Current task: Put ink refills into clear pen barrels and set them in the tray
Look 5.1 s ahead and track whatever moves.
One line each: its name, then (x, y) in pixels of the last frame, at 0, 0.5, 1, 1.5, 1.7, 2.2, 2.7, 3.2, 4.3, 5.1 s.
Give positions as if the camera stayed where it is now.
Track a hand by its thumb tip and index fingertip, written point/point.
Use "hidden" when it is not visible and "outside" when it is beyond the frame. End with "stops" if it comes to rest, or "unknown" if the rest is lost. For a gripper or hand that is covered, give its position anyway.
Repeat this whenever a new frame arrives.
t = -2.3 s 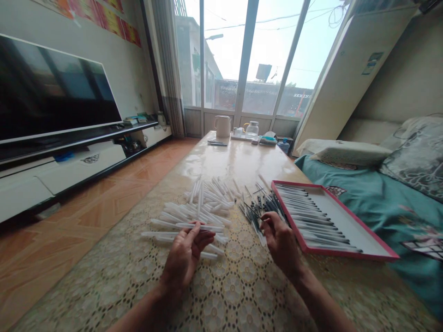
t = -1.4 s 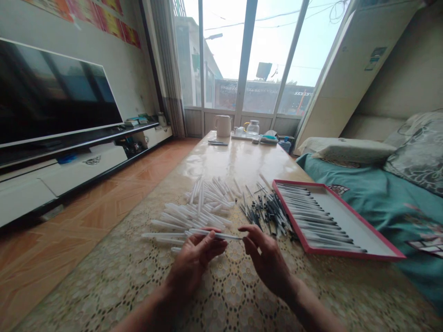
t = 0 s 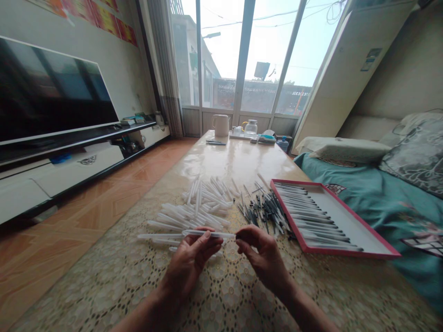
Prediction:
left hand: (211, 236)/(210, 231) (212, 235)/(211, 232) (214, 236)/(212, 233) (215, 238)/(213, 236) (211, 234)/(209, 234) (212, 234)/(209, 234) (214, 236)/(212, 235) (214, 235)/(212, 233) (214, 236)/(213, 235) (218, 239)/(217, 238)
right hand: (238, 243)/(236, 239) (237, 242)/(237, 239) (237, 240)/(236, 243) (237, 241)/(240, 256) (238, 241)/(235, 245) (238, 243)/(236, 245) (239, 241)/(237, 256) (238, 241)/(236, 247) (237, 240)/(236, 248) (235, 242)/(237, 253)

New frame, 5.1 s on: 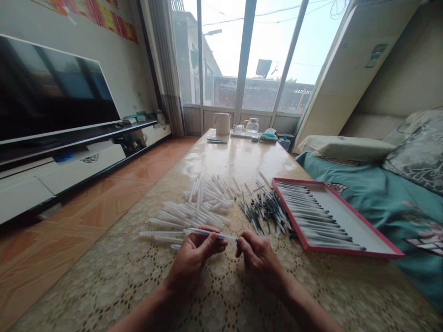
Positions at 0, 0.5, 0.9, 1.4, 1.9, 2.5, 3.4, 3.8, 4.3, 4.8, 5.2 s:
clear pen barrel: (212, 234) (244, 217) (244, 216) (241, 223) (226, 235) (221, 239) (219, 242) (221, 246) (272, 192) (317, 208) hidden
left hand: (220, 237)/(219, 236) (225, 251)/(227, 242) unknown
right hand: (237, 240)/(238, 251) (249, 229)/(245, 233) (249, 228)/(245, 227) (250, 233)/(245, 235) (240, 245)/(237, 246) (237, 247)/(235, 250) (233, 252)/(234, 262) (232, 249)/(236, 273) (277, 208)/(271, 204) (328, 217)/(321, 215) (298, 216)/(294, 214)

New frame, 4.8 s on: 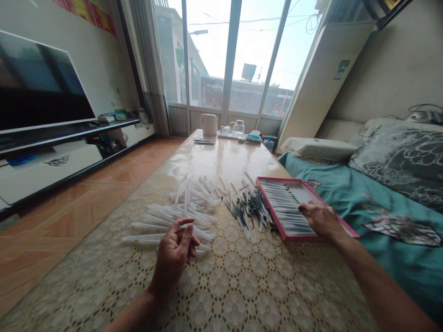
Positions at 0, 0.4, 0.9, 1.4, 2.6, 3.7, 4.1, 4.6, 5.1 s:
clear pen barrel: hidden hidden (203, 217) (201, 238) (188, 231) (193, 230) (189, 228) (190, 229) (193, 230)
thin black ink refill: hidden hidden hidden hidden (229, 200) (215, 235) hidden hidden hidden
left hand: (194, 226)/(194, 221) (189, 223)/(188, 221) (188, 222)/(187, 225) (209, 238)/(212, 232) (194, 226)/(196, 231) (196, 227)/(200, 230) (188, 228)/(192, 224) (195, 228)/(198, 227) (199, 228)/(202, 227)
right hand: (303, 211)/(298, 210) (278, 211)/(274, 210) (218, 220)/(216, 220) (228, 241)/(225, 244) (235, 204)/(236, 207) (225, 236)/(224, 236) (254, 212)/(251, 212) (249, 216)/(248, 214) (221, 234)/(222, 233)

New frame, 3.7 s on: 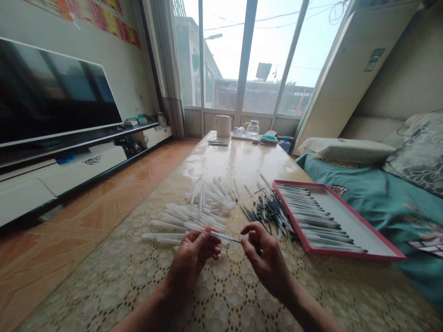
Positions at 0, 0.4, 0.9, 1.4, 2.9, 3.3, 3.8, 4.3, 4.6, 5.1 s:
clear pen barrel: (210, 232) (205, 229) (206, 230) (210, 232) (214, 236) (214, 236) (213, 234) (213, 235) (213, 235) (216, 239)
left hand: (213, 229)/(216, 233) (204, 229)/(208, 226) (211, 230)/(214, 229) (215, 231)/(218, 229) (221, 235)/(223, 234) (220, 235)/(222, 235) (220, 235)/(222, 234) (219, 235)/(222, 236) (220, 235)/(222, 235) (228, 242)/(227, 238)
right hand: (243, 241)/(241, 241) (273, 218)/(269, 217) (267, 221)/(266, 219) (238, 239)/(239, 237) (242, 238)/(242, 255) (241, 239)/(241, 256) (240, 240)/(239, 248) (239, 240)/(239, 249) (239, 240)/(240, 251) (234, 248)/(231, 247)

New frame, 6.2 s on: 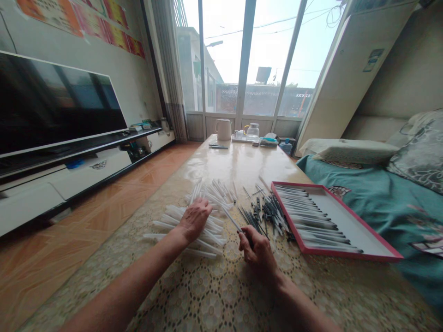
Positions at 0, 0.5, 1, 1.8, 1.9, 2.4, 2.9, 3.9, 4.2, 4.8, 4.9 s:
clear pen barrel: (233, 221) (233, 222) (221, 230) (220, 237) (220, 239) (217, 244) (218, 247) (302, 192) hidden hidden hidden
left hand: (208, 212)/(212, 219) (208, 215)/(210, 223) (203, 225)/(201, 220) (206, 229)/(201, 232) (207, 229)/(202, 235) (212, 233)/(209, 239) (213, 238)/(212, 246) (209, 230)/(209, 226) (206, 228)/(205, 224) (196, 224)/(195, 224) (196, 224)/(196, 224)
right hand: (241, 234)/(239, 238) (241, 234)/(239, 238) (240, 245)/(237, 245) (237, 248)/(235, 250) (237, 249)/(234, 251) (231, 251)/(233, 257) (228, 254)/(231, 268) (307, 197)/(304, 195) (303, 199)/(300, 198) (237, 238)/(236, 240) (225, 246)/(225, 244)

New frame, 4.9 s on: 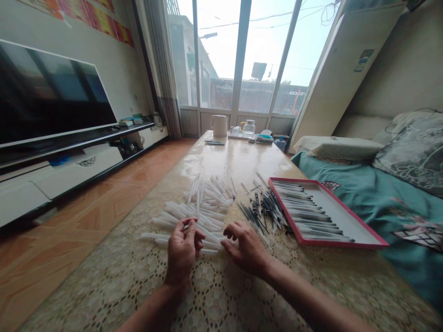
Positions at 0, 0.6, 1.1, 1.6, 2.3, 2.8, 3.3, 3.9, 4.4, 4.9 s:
clear pen barrel: (211, 236) (216, 229) (214, 231) (206, 225) (204, 224) (218, 237) (209, 225) (211, 227) (215, 229) (215, 230)
thin black ink refill: hidden hidden hidden (258, 215) (238, 234) (236, 241) hidden hidden hidden hidden
small black pen tip: hidden hidden hidden hidden hidden hidden hidden (256, 218) (242, 231) (240, 232)
left hand: (198, 221)/(196, 221) (221, 232)/(222, 230) (216, 228)/(218, 230) (208, 224)/(210, 225) (203, 222)/(205, 223) (228, 238)/(230, 237) (210, 227)/(213, 224) (213, 226)/(216, 226) (216, 228)/(220, 227) (218, 229)/(221, 229)
right hand: (226, 241)/(226, 239) (238, 241)/(237, 244) (263, 210)/(262, 211) (259, 220)/(259, 222) (244, 237)/(244, 241) (240, 236)/(239, 234) (268, 216)/(261, 208) (257, 221)/(254, 218) (242, 235)/(242, 232) (239, 236)/(242, 235)

